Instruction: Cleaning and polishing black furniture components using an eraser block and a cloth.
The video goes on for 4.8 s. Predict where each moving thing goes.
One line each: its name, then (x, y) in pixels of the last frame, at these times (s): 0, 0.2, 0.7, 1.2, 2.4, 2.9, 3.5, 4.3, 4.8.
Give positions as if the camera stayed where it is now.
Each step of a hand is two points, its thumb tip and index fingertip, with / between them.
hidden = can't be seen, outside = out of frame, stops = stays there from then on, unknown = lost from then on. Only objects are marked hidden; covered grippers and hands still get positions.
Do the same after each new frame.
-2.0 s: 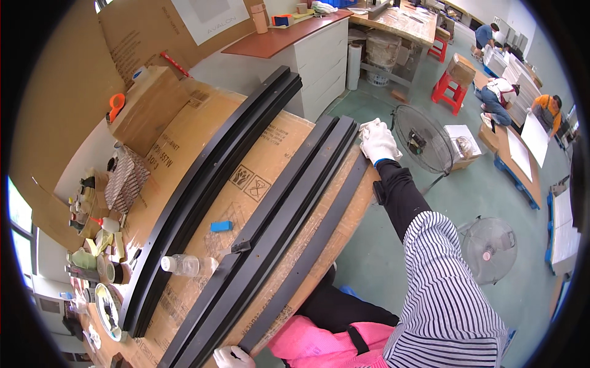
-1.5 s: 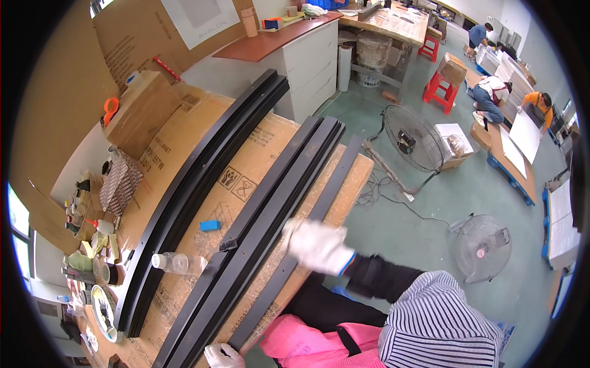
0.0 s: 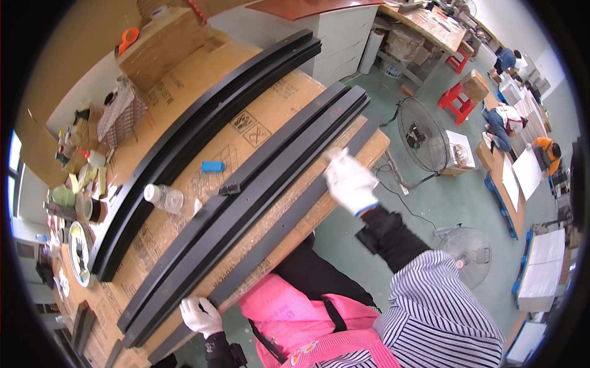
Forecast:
long flat black strip: (269, 242) (264, 247) (254, 261) (255, 258) (230, 283) (229, 287) (241, 273) (232, 285) (240, 272)
off-white cloth: (336, 160) (274, 226) (277, 223) (334, 157) (250, 246) (219, 277) (198, 302) (225, 269) (200, 300)
left hand: (199, 300)/(200, 304) (199, 299)/(200, 303) (204, 296)/(203, 299) (203, 295)/(203, 297) (170, 321)/(169, 321) stops
right hand: (330, 175)/(333, 162) (290, 236)/(285, 225) (264, 236)/(266, 228) (327, 161)/(331, 156) (256, 254)/(251, 253) (229, 286)/(229, 285) (199, 317)/(199, 314) (228, 286)/(226, 282) (196, 320)/(198, 316)

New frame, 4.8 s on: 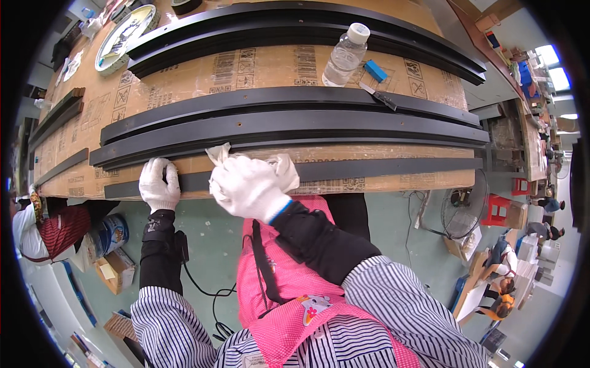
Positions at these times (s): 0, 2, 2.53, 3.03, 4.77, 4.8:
long flat black strip: (302, 172) (259, 178) (261, 173) (260, 175) (391, 166) (389, 166)
off-white cloth: (249, 167) (142, 196) (111, 202) (199, 169) (141, 170) (142, 173)
left hand: (169, 165)/(167, 166) (128, 181)/(122, 179) (107, 207)/(111, 214) (227, 185)/(218, 182) (155, 173)/(156, 172) (162, 178)/(162, 173)
right hand: (222, 186)/(229, 184) (350, 143)/(347, 141) (344, 142)/(344, 138) (337, 144)/(337, 139) (286, 169)/(286, 166) (275, 172)/(276, 168)

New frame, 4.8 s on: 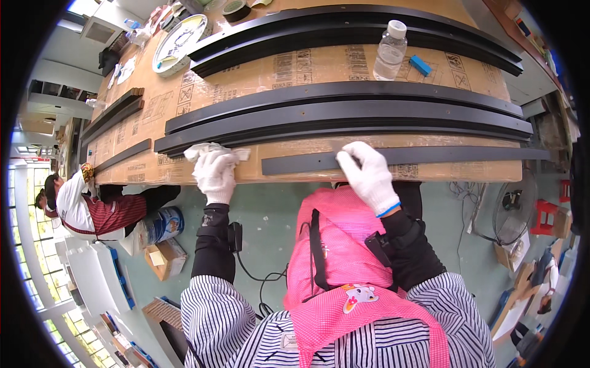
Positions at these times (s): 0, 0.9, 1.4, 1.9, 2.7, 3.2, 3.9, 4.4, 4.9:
long flat black strip: (442, 154) (427, 155) (426, 156) (426, 156) (425, 156) (426, 156) (406, 155) (425, 155) (422, 155)
small pale sandpaper piece: (341, 146) (269, 156) (267, 159) (268, 158) (268, 160) (269, 159) (416, 131) (367, 155) (361, 159)
left hand: (232, 160)/(233, 156) (274, 179)/(264, 156) (273, 179)/(263, 156) (273, 179)/(264, 156) (274, 180)/(265, 157) (275, 180)/(265, 157) (268, 177)/(264, 157) stops
right hand: (340, 156)/(341, 153) (280, 169)/(278, 162) (280, 171)/(274, 162) (281, 169)/(275, 162) (280, 170)/(276, 163) (279, 169)/(278, 165) (415, 138)/(414, 126) (372, 158)/(372, 149) (365, 160)/(364, 156)

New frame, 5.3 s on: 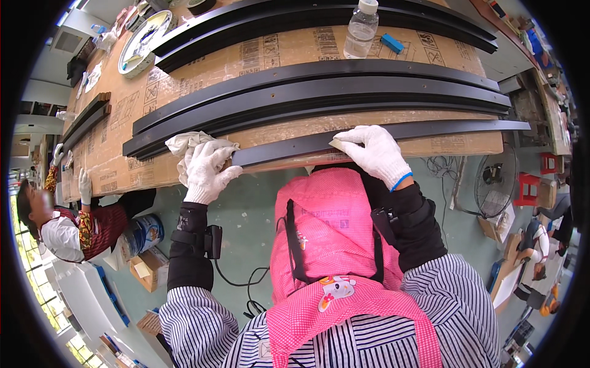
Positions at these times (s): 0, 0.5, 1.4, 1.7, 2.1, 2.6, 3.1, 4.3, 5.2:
long flat black strip: (401, 130) (405, 129) (403, 131) (391, 132) (387, 132) (410, 131) (405, 131) stops
small pale sandpaper piece: (336, 144) (348, 131) (333, 138) (400, 123) (389, 127) (458, 125) (447, 124) stops
left hand: (239, 172)/(233, 150) (239, 172)/(234, 150) (237, 172)/(231, 152) (232, 173)/(227, 155) (235, 172)/(226, 152) (224, 175)/(220, 153) stops
right hand: (340, 142)/(338, 139) (348, 134)/(347, 131) (336, 142)/(335, 138) (403, 125)/(401, 126) (389, 128)/(390, 131) (456, 123)/(455, 123) (450, 123)/(449, 123) stops

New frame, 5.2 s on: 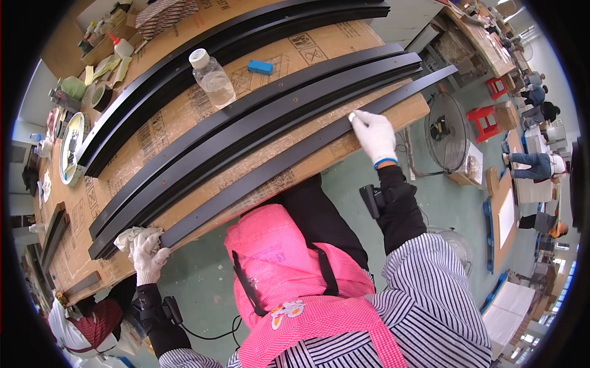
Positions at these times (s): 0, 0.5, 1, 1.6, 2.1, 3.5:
long flat black strip: (304, 148) (300, 151) (291, 155) (323, 136) (268, 175) (254, 182)
off-white cloth: (133, 240) (133, 241) (118, 244) (216, 179) (152, 232) (165, 219)
small pale sandpaper piece: (352, 117) (313, 137) (287, 150) (352, 175) (319, 137) (277, 162)
left hand: (167, 253)/(158, 237) (168, 252)/(158, 234) (126, 242)/(126, 228) (257, 187)/(250, 171) (182, 239)/(171, 221) (194, 231)/(185, 215)
right hand: (350, 116)/(352, 114) (319, 136)/(324, 132) (288, 158)/(289, 152) (354, 179)/(353, 173) (318, 141)/(321, 137) (288, 166)/(289, 162)

